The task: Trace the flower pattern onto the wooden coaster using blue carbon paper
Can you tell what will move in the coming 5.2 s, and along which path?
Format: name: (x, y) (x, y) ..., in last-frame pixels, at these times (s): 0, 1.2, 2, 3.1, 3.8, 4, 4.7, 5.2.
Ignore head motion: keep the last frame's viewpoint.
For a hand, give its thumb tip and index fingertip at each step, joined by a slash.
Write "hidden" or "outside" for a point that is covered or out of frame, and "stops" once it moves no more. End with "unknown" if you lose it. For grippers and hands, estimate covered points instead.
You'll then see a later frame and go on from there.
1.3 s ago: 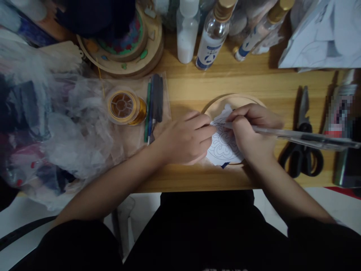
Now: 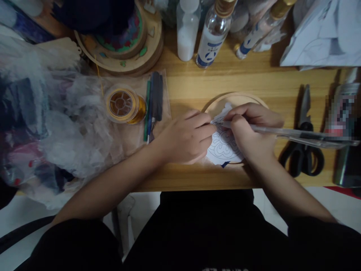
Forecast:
clear plastic pen: (272, 131) (287, 131) (281, 131) (281, 130) (281, 130) (281, 129) (280, 130) (278, 130)
left hand: (210, 140)/(204, 142) (217, 156)/(226, 133) (214, 156)/(225, 134) (216, 154)/(223, 135) stops
right hand: (234, 117)/(225, 120) (243, 116)/(235, 122) (239, 118)/(230, 123) (238, 117)/(230, 123) (238, 116)/(231, 122) (239, 116)/(231, 121) (239, 117)/(230, 122) (236, 117)/(228, 122)

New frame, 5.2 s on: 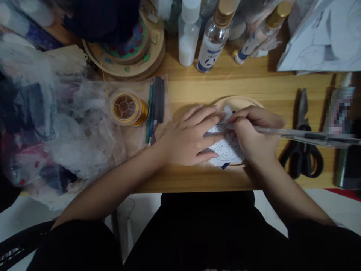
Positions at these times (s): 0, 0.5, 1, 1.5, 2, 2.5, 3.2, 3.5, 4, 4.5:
clear plastic pen: (276, 132) (282, 134) (280, 133) (279, 133) (282, 132) (289, 133) stops
right hand: (236, 120)/(228, 124) (241, 118)/(232, 121) (239, 119)/(231, 122) (237, 119)/(229, 122) (241, 117)/(233, 120) (248, 116)/(238, 118) (242, 117)/(235, 119) (244, 117)/(234, 119) (246, 118)/(235, 120) (246, 118)/(236, 121)

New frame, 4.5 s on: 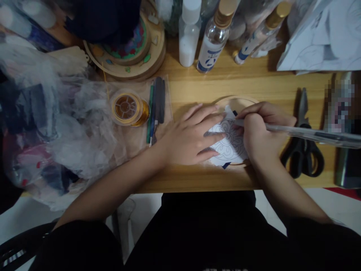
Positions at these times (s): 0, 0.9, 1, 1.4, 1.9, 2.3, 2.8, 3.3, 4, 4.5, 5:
clear plastic pen: (288, 130) (290, 131) (289, 131) (288, 130) (289, 130) (289, 130) (290, 130) (291, 129) (291, 130) (292, 129) (299, 126)
right hand: (247, 118)/(236, 120) (248, 117)/(236, 118) (245, 116)/(235, 118) (247, 116)/(237, 119) (247, 117)/(237, 120) (248, 117)/(238, 121) (248, 118)/(238, 121) (249, 119)/(239, 123) (250, 118)/(240, 123) (249, 118)/(241, 125) (257, 116)/(247, 119)

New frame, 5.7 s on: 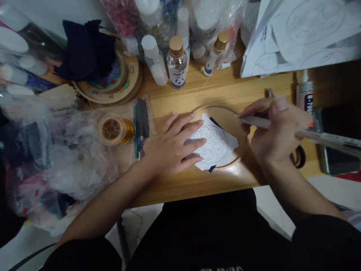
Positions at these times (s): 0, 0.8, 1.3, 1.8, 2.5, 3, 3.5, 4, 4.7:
clear plastic pen: (290, 131) (262, 136) (260, 135) (260, 134) (248, 137) (243, 138) stops
right hand: (265, 101)/(243, 118) (224, 126)/(216, 130) (225, 124)/(217, 130) (226, 123)/(218, 130) (214, 126)/(206, 132) (215, 126)/(206, 132) (212, 126)/(205, 132) (214, 125)/(205, 129) (211, 125)/(204, 130)

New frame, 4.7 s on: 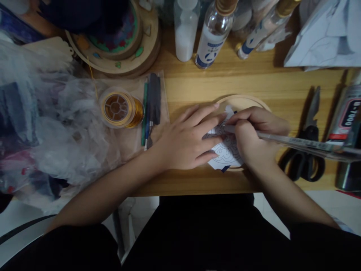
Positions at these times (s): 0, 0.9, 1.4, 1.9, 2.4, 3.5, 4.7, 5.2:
clear plastic pen: (280, 139) (355, 134) (311, 141) (302, 139) stops
right hand: (237, 121)/(227, 124) outside/(307, 112) (256, 118)/(248, 122) (254, 121)/(244, 128) (252, 120)/(244, 129) (253, 119)/(243, 126) stops

